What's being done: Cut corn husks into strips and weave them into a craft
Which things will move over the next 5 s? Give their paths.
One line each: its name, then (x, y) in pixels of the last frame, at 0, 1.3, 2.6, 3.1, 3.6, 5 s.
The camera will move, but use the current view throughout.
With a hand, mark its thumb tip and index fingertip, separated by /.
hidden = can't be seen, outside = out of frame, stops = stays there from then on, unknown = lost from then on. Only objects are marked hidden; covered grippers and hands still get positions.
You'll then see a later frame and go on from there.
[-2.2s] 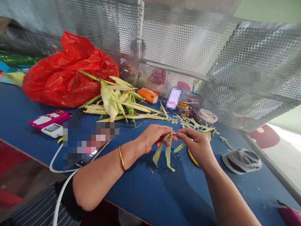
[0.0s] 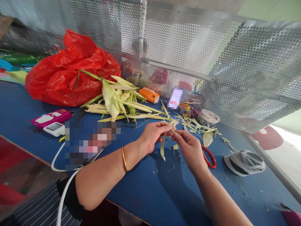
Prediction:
pale green woven corn husk strip: (169, 132) (172, 132) (171, 130) (168, 129) (177, 147) (175, 135)
left hand: (174, 127)/(174, 129) (174, 128)/(173, 128) (173, 127)/(176, 127) (171, 124)/(171, 127) (182, 147)/(181, 151) (175, 126)/(181, 133)
right hand: (174, 132)/(172, 134) (176, 132)/(173, 129) (182, 129)/(177, 129) (175, 133)/(174, 130) (179, 131)/(179, 144) (179, 130)/(176, 131)

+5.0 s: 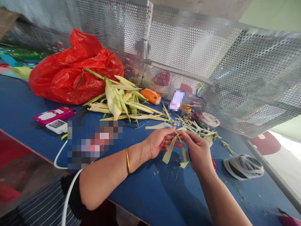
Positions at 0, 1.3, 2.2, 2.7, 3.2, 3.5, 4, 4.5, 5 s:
pale green woven corn husk strip: (176, 136) (180, 139) (174, 140) (170, 135) (176, 145) (175, 146) (164, 133) (169, 138) (172, 135)
left hand: (177, 127)/(182, 134) (182, 140)/(182, 140) (180, 135)/(178, 138) (172, 125)/(173, 128) (182, 148)/(182, 150) (184, 142)/(179, 149) (167, 125)/(171, 128) (177, 131)/(176, 134) (172, 126)/(174, 131)
right hand: (181, 132)/(178, 133) (181, 133)/(180, 135) (183, 134)/(182, 139) (166, 142)/(168, 151) (177, 135)/(177, 142) (179, 139)/(181, 144) (164, 150)/(162, 154) (165, 149)/(159, 149) (180, 133)/(178, 138)

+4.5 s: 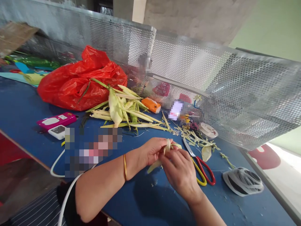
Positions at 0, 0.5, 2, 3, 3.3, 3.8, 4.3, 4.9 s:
pale green woven corn husk strip: (168, 148) (172, 145) (180, 150) (181, 147) (173, 140) (175, 144) (175, 145) (176, 147)
left hand: (176, 141)/(175, 144) (172, 136)/(174, 141) (184, 148)/(182, 154) (184, 148)/(181, 149) (175, 139)/(171, 139) (177, 142)/(174, 143) (177, 145)/(175, 145) (177, 149)/(177, 147)
right hand: (165, 159)/(158, 159) (179, 143)/(177, 148) (184, 143)/(183, 150) (181, 141)/(181, 147) (181, 150)/(175, 142) (195, 145)/(192, 144) (184, 145)/(183, 153) (182, 149)/(182, 157)

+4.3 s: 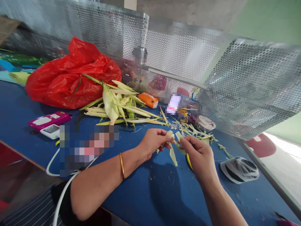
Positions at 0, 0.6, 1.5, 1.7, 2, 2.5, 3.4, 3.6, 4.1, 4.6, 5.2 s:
pale green woven corn husk strip: (172, 139) (173, 141) (175, 145) (177, 148) (180, 154) (182, 157) (174, 142) (172, 139) (171, 139) (168, 132) (167, 133)
left hand: (174, 138)/(172, 139) (174, 142)/(174, 141) (175, 146)/(174, 149) (175, 150)/(175, 154) (178, 159)/(181, 163) (184, 162)/(183, 167) (181, 144)/(179, 150) (176, 137)/(177, 139) (175, 139)/(176, 138) (171, 134)/(173, 129) (169, 132)/(172, 130)
right hand: (181, 138)/(180, 147) (178, 142)/(179, 151) (178, 140)/(176, 144) (178, 141)/(177, 144) (188, 134)/(188, 139) (196, 131)/(196, 133) (183, 136)/(182, 131) (179, 140)/(177, 140) (183, 137)/(180, 139) (171, 142)/(172, 150) (164, 156)/(166, 163)

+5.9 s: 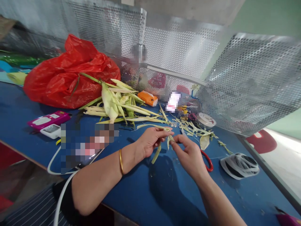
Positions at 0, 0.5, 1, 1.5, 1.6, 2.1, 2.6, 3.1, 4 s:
pale green woven corn husk strip: (167, 133) (170, 135) (167, 139) (172, 144) (171, 146) (175, 148) (172, 142) (173, 144) (171, 137)
left hand: (176, 133)/(172, 132) (173, 131)/(175, 133) (176, 138)/(172, 143) (177, 152)/(175, 157) (178, 154)/(177, 160) (179, 154)/(175, 163) (178, 135)/(177, 143) (177, 143)/(176, 147) (176, 134)/(173, 136)
right hand: (171, 141)/(171, 147) (180, 135)/(176, 136) (179, 137)/(175, 138) (174, 139)/(172, 142) (170, 141)/(172, 144) (172, 136)/(175, 140) (176, 136)/(172, 140) (180, 136)/(178, 140) (179, 135)/(177, 137)

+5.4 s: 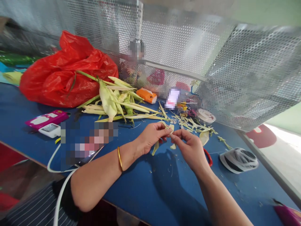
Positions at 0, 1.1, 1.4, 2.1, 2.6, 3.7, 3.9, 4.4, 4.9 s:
pale green woven corn husk strip: (169, 131) (170, 135) (170, 136) (172, 140) (174, 141) (172, 135) (173, 135) (175, 136) (169, 129)
left hand: (176, 130)/(170, 133) (173, 127)/(169, 136) (174, 134)/(171, 138) (175, 144)/(173, 150) (177, 145)/(174, 154) (172, 126)/(171, 136) (175, 131)/(173, 141) (180, 138)/(174, 144) (174, 129)/(173, 129)
right hand: (171, 133)/(171, 139) (175, 133)/(171, 131) (177, 134)/(174, 137) (170, 135)/(171, 138) (173, 133)/(174, 136) (174, 133)/(174, 143) (176, 130)/(173, 135) (176, 131)/(176, 134) (167, 135)/(164, 139)

